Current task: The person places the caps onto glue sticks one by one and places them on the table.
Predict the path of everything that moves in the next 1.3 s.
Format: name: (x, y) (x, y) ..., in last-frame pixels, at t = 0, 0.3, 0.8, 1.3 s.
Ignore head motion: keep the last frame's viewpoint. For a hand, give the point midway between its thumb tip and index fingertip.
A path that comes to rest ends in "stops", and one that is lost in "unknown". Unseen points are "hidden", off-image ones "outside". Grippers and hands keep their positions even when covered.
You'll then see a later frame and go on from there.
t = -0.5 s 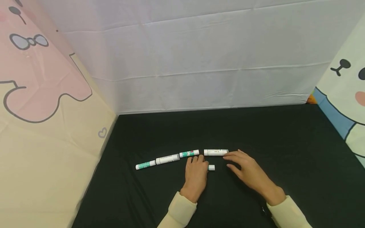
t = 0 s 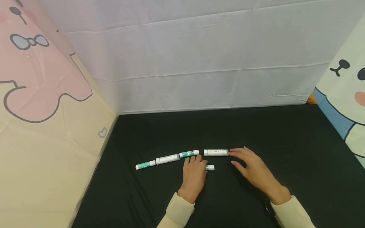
left hand: (206, 167) (195, 160) (177, 167) unknown
right hand: (230, 158) (238, 154) (248, 154) (251, 158)

